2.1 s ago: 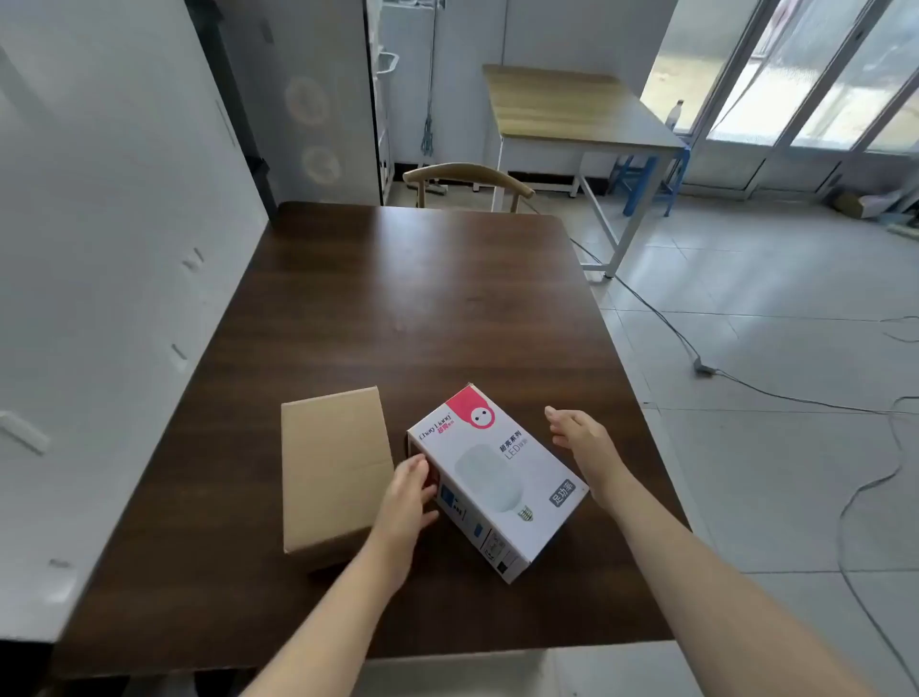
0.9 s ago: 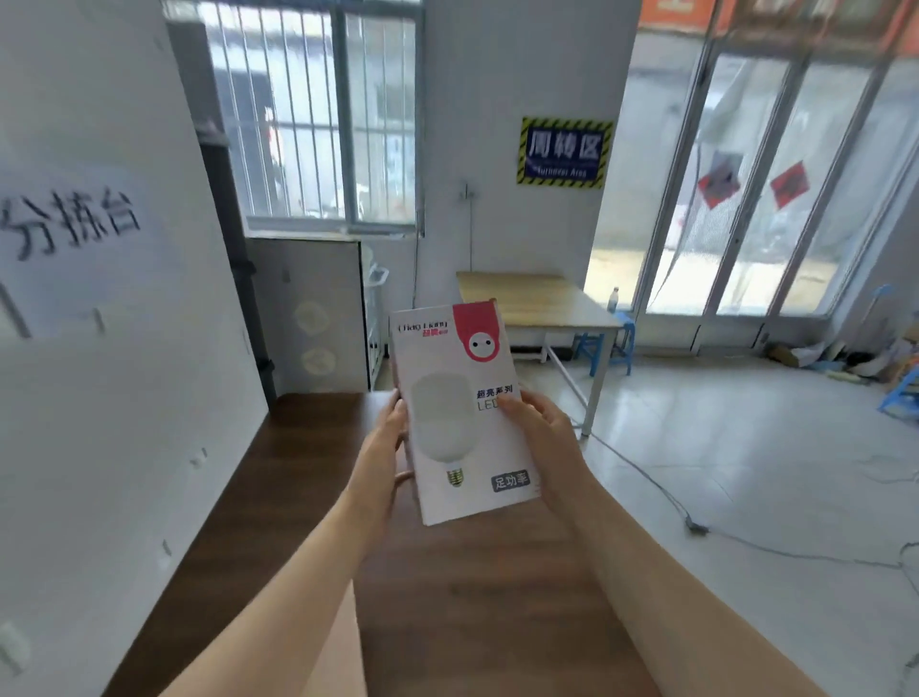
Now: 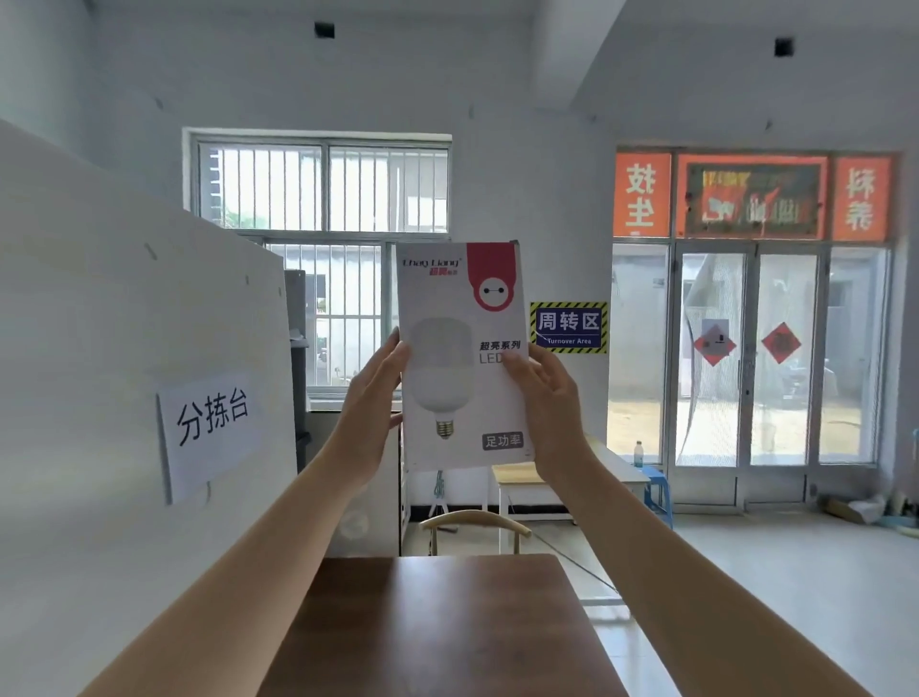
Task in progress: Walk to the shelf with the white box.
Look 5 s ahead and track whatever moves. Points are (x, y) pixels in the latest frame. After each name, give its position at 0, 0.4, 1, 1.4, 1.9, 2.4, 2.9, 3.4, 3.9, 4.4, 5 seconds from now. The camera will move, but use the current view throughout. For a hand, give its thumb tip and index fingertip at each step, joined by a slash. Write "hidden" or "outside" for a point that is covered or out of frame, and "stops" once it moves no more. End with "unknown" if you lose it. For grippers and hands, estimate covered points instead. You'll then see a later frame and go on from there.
white LED bulb box: (462, 355) (452, 385) (449, 390) (454, 399) (452, 390) (436, 379) (411, 374) (395, 364) (407, 381) (427, 400) (384, 413)
left hand: (411, 340)/(423, 319) (396, 370)/(426, 372) (376, 382)/(412, 392) (400, 388)/(401, 369) (428, 406)/(409, 353) (385, 392)/(378, 340) (430, 395)/(361, 330) (431, 398)/(354, 340) (387, 395)/(363, 336) (380, 412)/(387, 364) (336, 420)/(323, 359)
right hand: (503, 355)/(502, 344) (515, 368)/(502, 366) (497, 394)/(479, 391) (495, 402)/(484, 401) (478, 391)/(499, 368) (453, 404)/(496, 346) (431, 410)/(478, 335) (395, 447)/(435, 352) (430, 414)/(459, 345) (469, 399)/(496, 331) (428, 408)/(457, 345)

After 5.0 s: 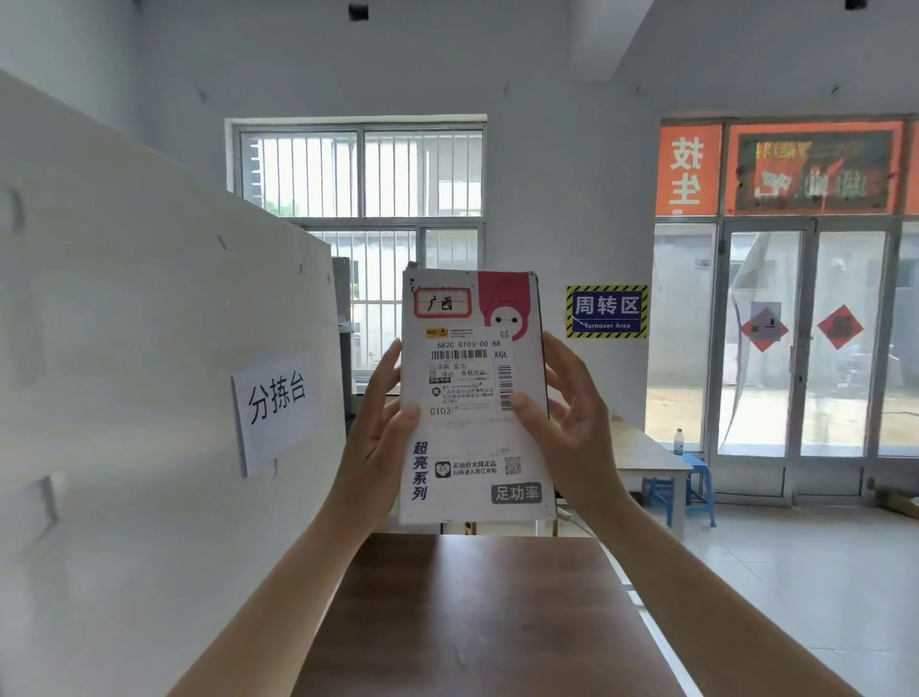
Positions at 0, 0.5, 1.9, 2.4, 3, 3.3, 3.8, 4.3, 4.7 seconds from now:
white LED bulb box: (475, 397) (373, 394) hidden hidden hidden hidden hidden hidden hidden
left hand: (422, 402)/(407, 345) (309, 389)/(313, 332) unknown
right hand: (510, 392)/(535, 331) (416, 384)/(436, 325) unknown

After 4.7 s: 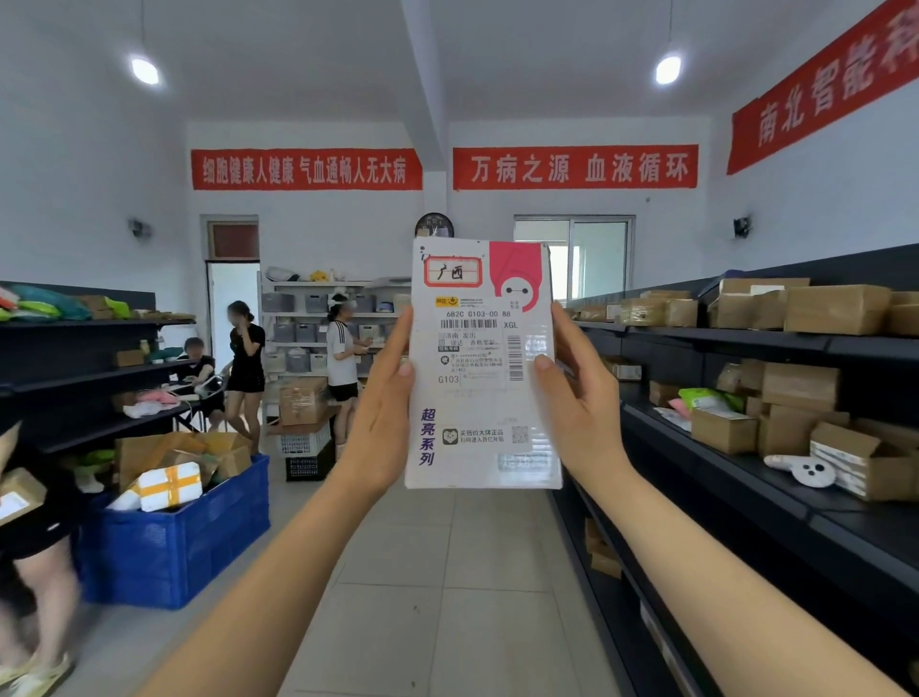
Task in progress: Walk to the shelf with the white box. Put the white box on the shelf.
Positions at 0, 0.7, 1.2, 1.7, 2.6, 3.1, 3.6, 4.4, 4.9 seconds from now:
white LED bulb box: (482, 365) (524, 353) (495, 348) (490, 349) (523, 347) (626, 360) (688, 404) (839, 471) outside
left hand: (412, 355)/(407, 302) (487, 346)/(485, 314) (465, 342)/(464, 318) (464, 345)/(463, 325) (500, 345)/(499, 327) (605, 353)/(611, 329) (670, 391)/(672, 364) (801, 440)/(812, 414) outside
right hand: (533, 347)/(546, 303) (557, 344)/(562, 318) (519, 342)/(525, 318) (510, 344)/(516, 324) (541, 343)/(547, 326) (646, 354)/(674, 335) (696, 394)/(729, 366) (852, 455)/(895, 436) outside

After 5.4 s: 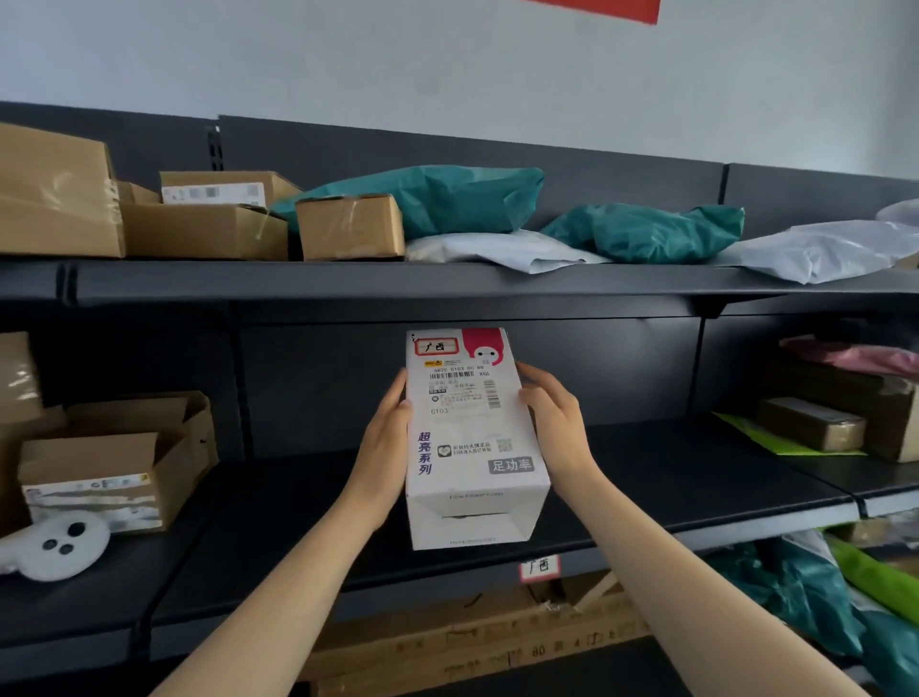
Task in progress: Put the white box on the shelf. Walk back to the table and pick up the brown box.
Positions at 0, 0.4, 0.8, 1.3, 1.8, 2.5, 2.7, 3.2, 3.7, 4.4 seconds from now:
white LED bulb box: (472, 434) (489, 428) (503, 424) (496, 448) (497, 455) (497, 455) (497, 455) (497, 455) (497, 455) hidden
left hand: (418, 397)/(432, 362) (438, 389)/(450, 355) (456, 391)/(459, 363) (454, 411)/(469, 391) (438, 399)/(439, 407) (446, 385)/(443, 353) (457, 399)/(453, 358) (694, 535)/(625, 431) outside unknown
right hand: (524, 398)/(507, 370) (531, 384)/(515, 368) (536, 383)/(522, 373) (524, 400)/(513, 408) (538, 396)/(530, 402) (569, 371)/(565, 348) (602, 389)/(594, 358) (874, 501)/(829, 436) outside unknown

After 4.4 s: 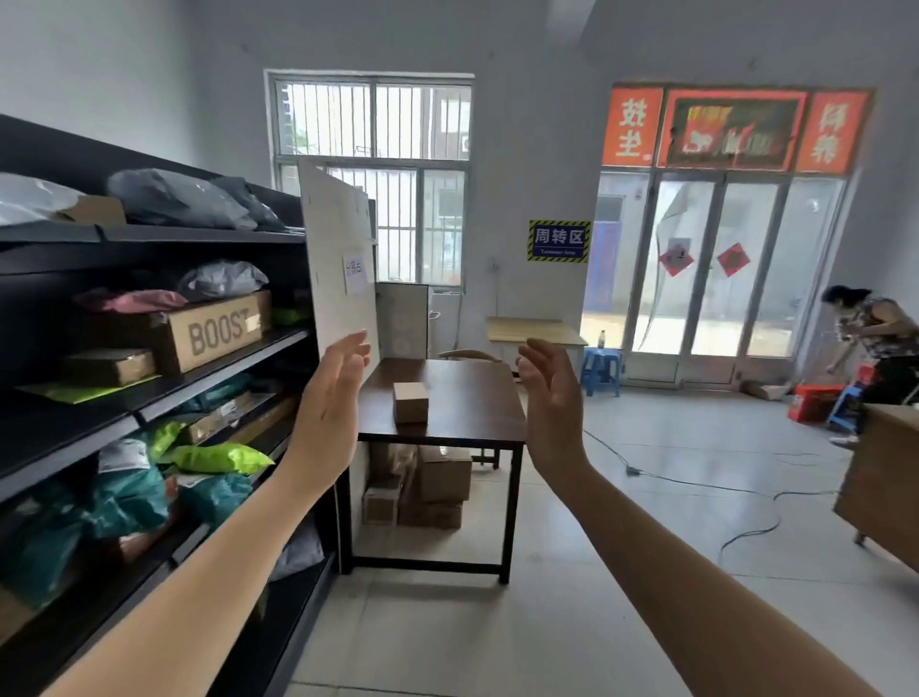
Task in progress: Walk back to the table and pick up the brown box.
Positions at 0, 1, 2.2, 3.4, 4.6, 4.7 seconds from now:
left hand: (360, 356)/(376, 336) (413, 302)/(412, 293) (386, 275)/(391, 272) (370, 275)/(375, 271) (395, 268)/(397, 264) (393, 268)/(395, 263)
right hand: (516, 359)/(521, 340) (501, 321)/(499, 306) (449, 285)/(448, 277) (427, 275)/(427, 271) (442, 270)/(444, 267) (440, 270)/(442, 267)

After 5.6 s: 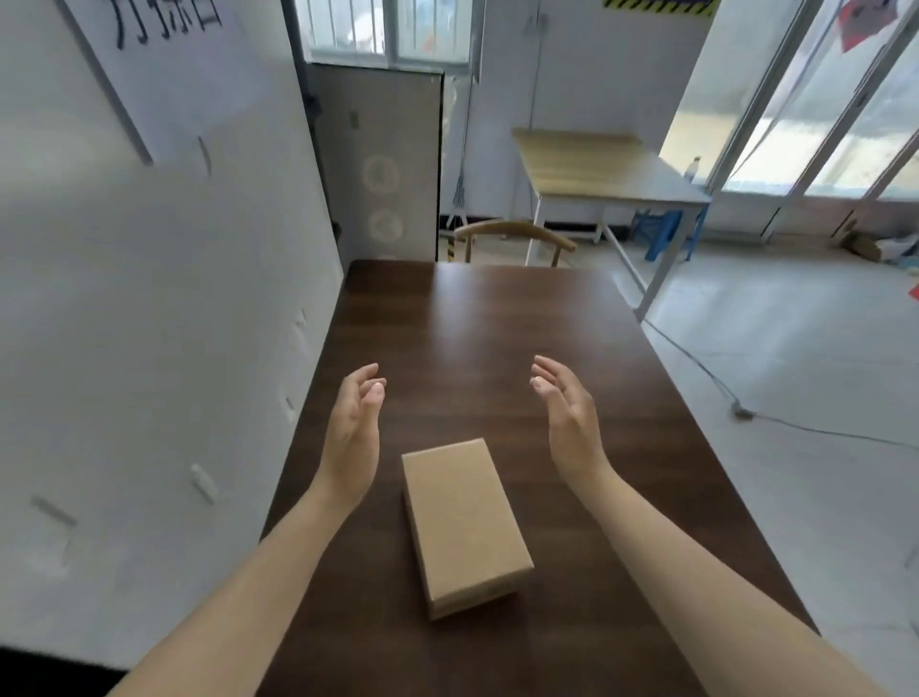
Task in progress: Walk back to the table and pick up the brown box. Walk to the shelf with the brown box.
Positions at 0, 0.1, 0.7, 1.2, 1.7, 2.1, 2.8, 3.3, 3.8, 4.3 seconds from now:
brown cardboard box: (465, 526) (465, 526) (466, 520) (474, 440) (601, 50) outside outside outside outside outside
left hand: (378, 384)/(383, 363) (379, 423)/(383, 406) (410, 520)/(411, 508) (423, 439)/(430, 419) (485, 47)/(522, 8) outside outside outside outside outside
right hand: (532, 379)/(526, 357) (526, 418)/(518, 396) (511, 502)/(494, 504) (525, 431)/(498, 434) (708, 48)/(662, 68) outside outside outside outside outside

